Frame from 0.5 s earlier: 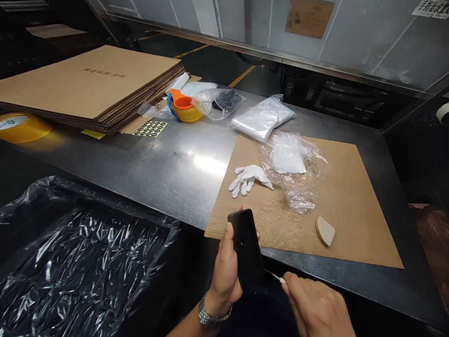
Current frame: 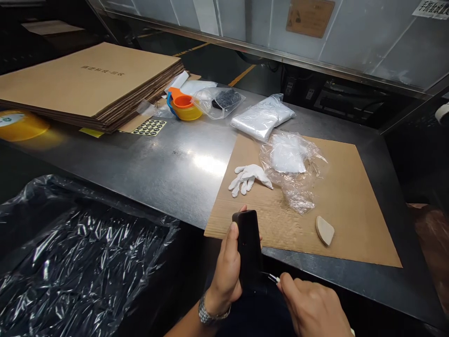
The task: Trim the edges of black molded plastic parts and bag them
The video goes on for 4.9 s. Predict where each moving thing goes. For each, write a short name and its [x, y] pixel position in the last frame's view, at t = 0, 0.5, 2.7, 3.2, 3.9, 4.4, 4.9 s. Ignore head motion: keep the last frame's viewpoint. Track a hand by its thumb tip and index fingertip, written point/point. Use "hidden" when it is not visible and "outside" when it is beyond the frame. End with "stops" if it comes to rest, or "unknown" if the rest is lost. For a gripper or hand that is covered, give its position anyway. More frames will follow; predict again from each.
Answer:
white utility knife: [279, 281] [275, 320] hidden [289, 273] [293, 273] [288, 271] [286, 266]
right hand: [287, 285]/[285, 290] [272, 297]/[272, 329] unknown

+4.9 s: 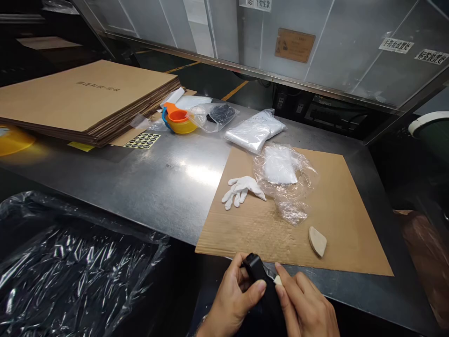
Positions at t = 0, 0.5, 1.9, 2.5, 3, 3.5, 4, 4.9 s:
black molded plastic part: [267, 295] [268, 296] [268, 297] [269, 299] [269, 295] [270, 295] [264, 272] [273, 264]
white utility knife: [279, 282] [279, 281] [291, 276] [290, 277] [295, 280] [297, 286] [338, 235] [355, 247]
left hand: [266, 282]/[261, 266] [266, 280]/[262, 267] [266, 284]/[264, 269] [268, 290]/[269, 275] [266, 279]/[268, 268] [266, 280]/[263, 269] [254, 259]/[249, 247] [273, 293]/[271, 276]
right hand: [281, 290]/[276, 265] [282, 289]/[275, 264] [283, 279]/[274, 273] [271, 273]/[270, 278] [275, 283]/[266, 267] [273, 293]/[268, 277] [338, 237]/[333, 233] [296, 244]/[294, 226]

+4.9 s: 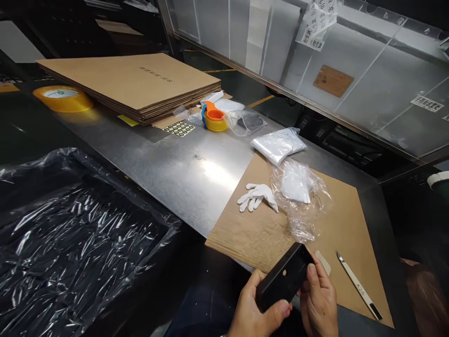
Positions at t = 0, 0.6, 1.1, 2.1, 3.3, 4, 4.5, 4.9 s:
black molded plastic part: [284, 277] [277, 298] [275, 291] [272, 298] [271, 252] hidden hidden hidden
left hand: [290, 304]/[282, 289] [270, 272]/[291, 300] [269, 277]/[282, 288] [271, 285]/[275, 277] [276, 244]/[276, 243] unknown
right hand: [308, 263]/[305, 245] [301, 267]/[293, 254] [263, 315]/[272, 311] [283, 296]/[284, 272] [303, 245]/[296, 233] [292, 200]/[293, 201] [298, 197]/[301, 203] [305, 199]/[306, 206]

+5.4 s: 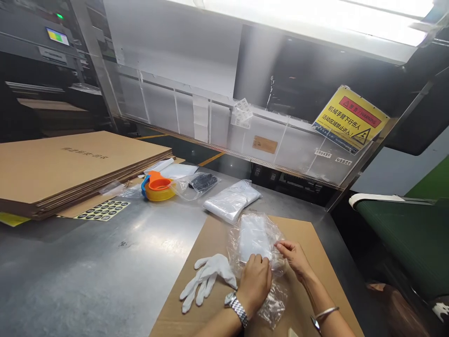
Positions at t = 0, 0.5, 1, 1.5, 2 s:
small clear plastic bag: [265, 243] [262, 256] [217, 293] [206, 325] [212, 330]
left hand: [268, 268]/[271, 271] [258, 263]/[258, 278] [206, 293]/[214, 280] outside outside
right hand: [275, 244]/[274, 249] [271, 263]/[278, 269] [245, 331]/[249, 329] outside outside

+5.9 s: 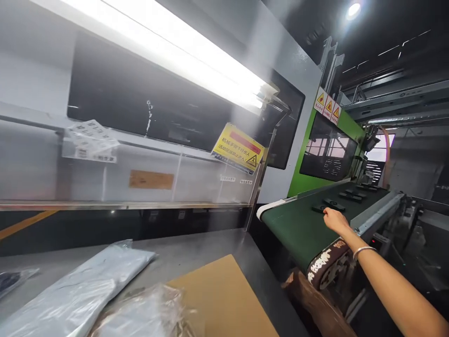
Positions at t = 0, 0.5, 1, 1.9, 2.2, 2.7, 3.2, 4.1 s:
black molded plastic part: [321, 210] [319, 211] [313, 260] hidden hidden hidden hidden hidden

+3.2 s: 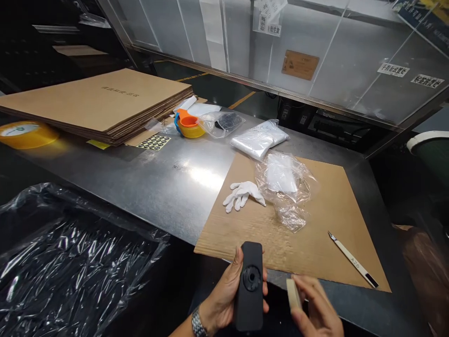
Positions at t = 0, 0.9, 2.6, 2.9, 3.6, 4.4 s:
white utility knife: [353, 260] [353, 260] [353, 260] [353, 260] [350, 255] [298, 288]
black molded plastic part: [250, 286] [254, 324] [240, 280] [259, 285] [259, 288] [257, 294]
beige wedge-shaped sponge: [269, 283] [266, 295] [275, 298] [311, 245] stops
left hand: [242, 245]/[265, 257] [255, 272]/[268, 335] [238, 244]/[254, 240] [258, 264]/[254, 237] [268, 273]/[263, 251] [266, 289]/[265, 258]

